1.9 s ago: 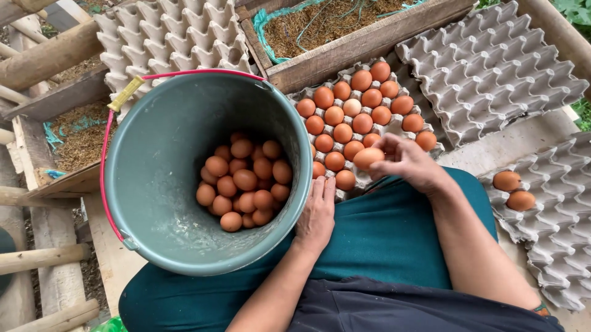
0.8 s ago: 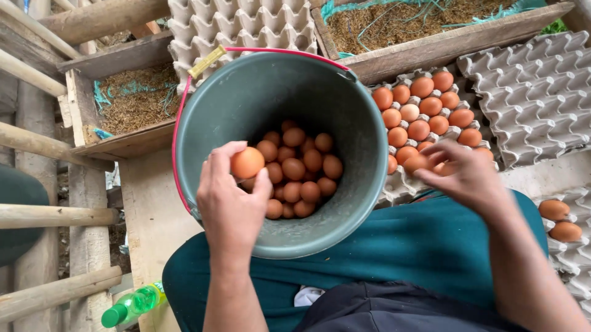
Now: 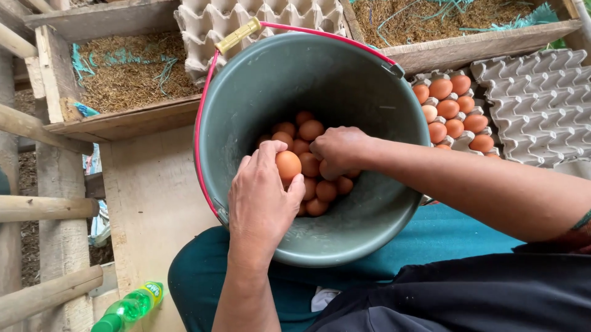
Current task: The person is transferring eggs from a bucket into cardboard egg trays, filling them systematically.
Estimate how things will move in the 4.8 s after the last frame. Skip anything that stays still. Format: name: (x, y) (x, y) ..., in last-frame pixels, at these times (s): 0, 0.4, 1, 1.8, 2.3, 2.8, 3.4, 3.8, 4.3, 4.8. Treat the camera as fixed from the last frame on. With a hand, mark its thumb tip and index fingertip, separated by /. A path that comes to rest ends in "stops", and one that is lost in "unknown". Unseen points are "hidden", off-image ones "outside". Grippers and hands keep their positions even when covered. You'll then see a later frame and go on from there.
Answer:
brown egg: (454, 165) (454, 165) (454, 165) (454, 165) (454, 165) (459, 170) (514, 152) (563, 136) hidden hidden
brown egg: (492, 157) (492, 157) (492, 157) (492, 157) (492, 157) (492, 157) (504, 161) (526, 122) hidden hidden
left hand: (298, 180)/(284, 149) (291, 180)/(269, 135) (272, 174)/(278, 132) (273, 176)/(280, 140) (274, 172)/(278, 137) (304, 166)/(288, 140) (317, 165)/(301, 139) (289, 152)/(274, 128) (284, 156)/(272, 136) (283, 157)/(273, 136)
right hand: (332, 166)/(335, 164) (291, 171)/(286, 160) (291, 197)/(294, 175) (302, 212)/(310, 208) (364, 159)/(364, 147) (452, 173)/(466, 162) (497, 163)/(507, 158) (529, 127)/(546, 115) (306, 145)/(302, 134) (291, 132)/(301, 128)

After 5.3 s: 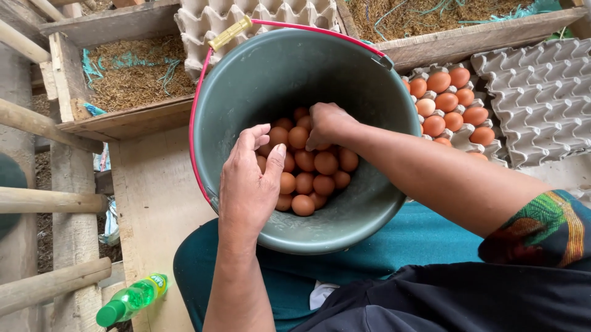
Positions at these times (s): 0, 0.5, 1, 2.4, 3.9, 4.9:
brown egg: (477, 156) (477, 156) (477, 156) (444, 114) hidden hidden
brown egg: (442, 143) (442, 143) (442, 143) (394, 114) hidden hidden
left hand: (278, 150)/(267, 130) (285, 149)/(272, 128) (287, 152)/(273, 134) (253, 145)/(254, 121) (248, 143)/(251, 122) (535, 126)/(552, 102)
right hand: (311, 149)/(316, 130) (351, 106)/(352, 85) (475, 162)/(488, 149) (403, 137)/(403, 90) (241, 184)/(237, 183) (456, 126)/(451, 120)

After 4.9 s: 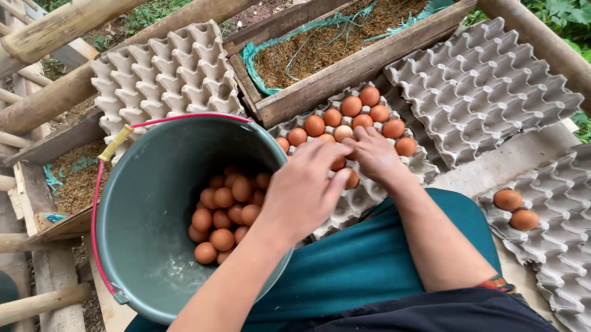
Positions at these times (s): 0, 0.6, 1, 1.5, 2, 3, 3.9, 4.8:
brown egg: (352, 153) (348, 150) (329, 135) (163, 193) hidden hidden hidden hidden
brown egg: (393, 129) (390, 130) (388, 130) (336, 114) hidden hidden hidden hidden
brown egg: (405, 147) (405, 147) (405, 147) (405, 147) (405, 147) (405, 147) (405, 147) (372, 153)
left hand: (343, 175)/(349, 151) (361, 162)/(358, 127) (349, 131)/(346, 117) (163, 206)/(168, 205) (176, 205)/(169, 191) (186, 199)/(182, 184) (186, 196)/(179, 186) (363, 216)/(349, 184)
right hand: (355, 152)/(348, 148) (371, 147)/(362, 132) (386, 138)/(391, 123) (336, 123)/(345, 99) (195, 176)/(196, 168) (200, 178)/(200, 179) (297, 147)/(290, 123) (384, 158)/(381, 144)

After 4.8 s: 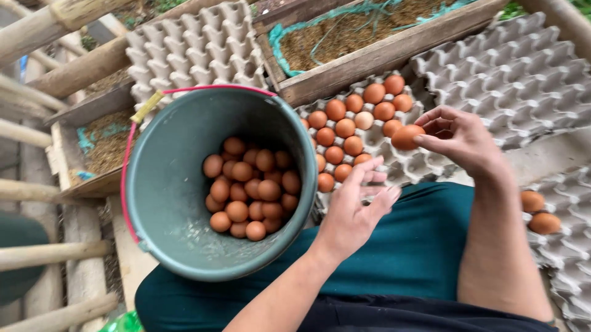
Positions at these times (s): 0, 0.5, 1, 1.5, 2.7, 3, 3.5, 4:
brown egg: (407, 137) (274, 169) hidden hidden hidden hidden hidden hidden
brown egg: (392, 128) (402, 122) (399, 121) (401, 118) (399, 115) (407, 103) (230, 131) (232, 140)
left hand: (393, 193)/(382, 162) (285, 171)/(295, 148) (205, 173)/(202, 168) (205, 172)/(197, 165) (224, 176)/(203, 167) (220, 189)/(207, 170) (207, 186)/(201, 179) (196, 183)/(189, 178)
right hand: (420, 143)/(419, 128) (393, 129)/(400, 115) (396, 127)/(407, 117) (398, 122)/(411, 112) (397, 118)/(408, 109) (406, 108)/(417, 97) (230, 142)/(225, 122) (244, 145)/(244, 138)

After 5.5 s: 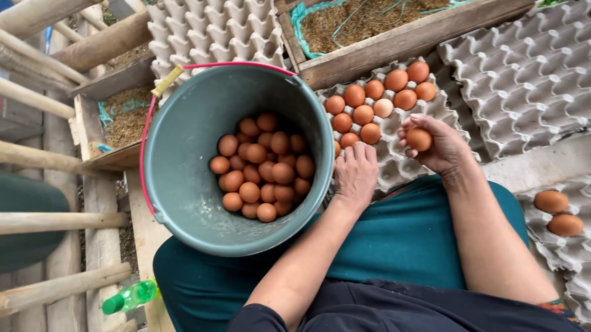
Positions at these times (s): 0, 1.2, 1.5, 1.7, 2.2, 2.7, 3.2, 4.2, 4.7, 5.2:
brown egg: (419, 139) (379, 136) (378, 138) hidden hidden hidden hidden hidden hidden hidden
brown egg: (349, 155) (242, 186) (240, 189) hidden hidden hidden hidden hidden hidden hidden
brown egg: (330, 165) (330, 165) (330, 165) (334, 165) (338, 154) (234, 196) hidden hidden hidden hidden
brown egg: (370, 133) (370, 133) (370, 133) (370, 133) (370, 133) (370, 133) (370, 133) (370, 133) (370, 133) (381, 126)
left hand: (364, 154)/(365, 147) (241, 211)/(246, 201) (240, 210)/(244, 202) (246, 212)/(237, 198) (200, 172)/(190, 165) (191, 176)/(192, 168) (153, 170)/(164, 157) (153, 171)/(162, 152) (182, 164)/(177, 149) (371, 131)/(381, 112)
right hand: (414, 115)/(406, 124) (367, 128)/(368, 127) (362, 144)/(362, 138) (331, 171)/(331, 162) (339, 170)/(335, 151) (242, 203)/(238, 193) (262, 216)/(263, 209) (225, 180)/(219, 171) (379, 125)/(376, 121) (364, 133)/(376, 127)

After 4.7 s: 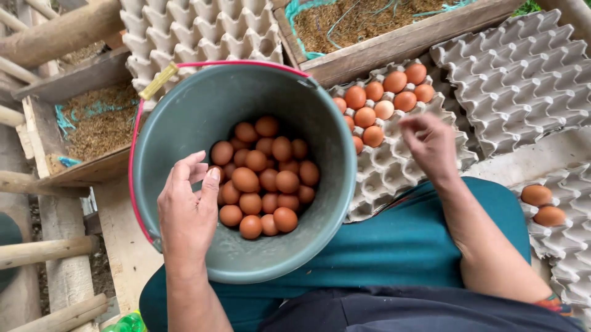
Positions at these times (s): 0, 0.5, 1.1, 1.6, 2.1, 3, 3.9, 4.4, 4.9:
brown egg: (373, 136) (393, 128) (316, 133) (216, 139) (215, 180) (240, 194) (269, 210) hidden hidden
brown egg: (356, 145) hidden hidden (363, 139) (286, 172) hidden hidden hidden hidden
brown egg: (365, 117) (365, 117) (365, 117) (365, 117) (365, 117) (365, 117) (365, 117) (365, 117) (381, 115)
left hand: (214, 171)/(205, 154) (402, 133)/(413, 114) (445, 108)/(429, 113) (225, 146)/(223, 118) (219, 194)/(201, 159) (249, 214)/(222, 182) (247, 206)/(237, 179) (381, 128)/(386, 109) (395, 123)/(405, 95)
right hand: (401, 126)/(399, 123) (378, 135)/(389, 129) (380, 134)/(379, 137) (364, 146)/(363, 134) (289, 183)/(275, 169) (225, 201)/(224, 186) (273, 186)/(275, 186) (388, 121)/(383, 109) (384, 124)/(391, 104)

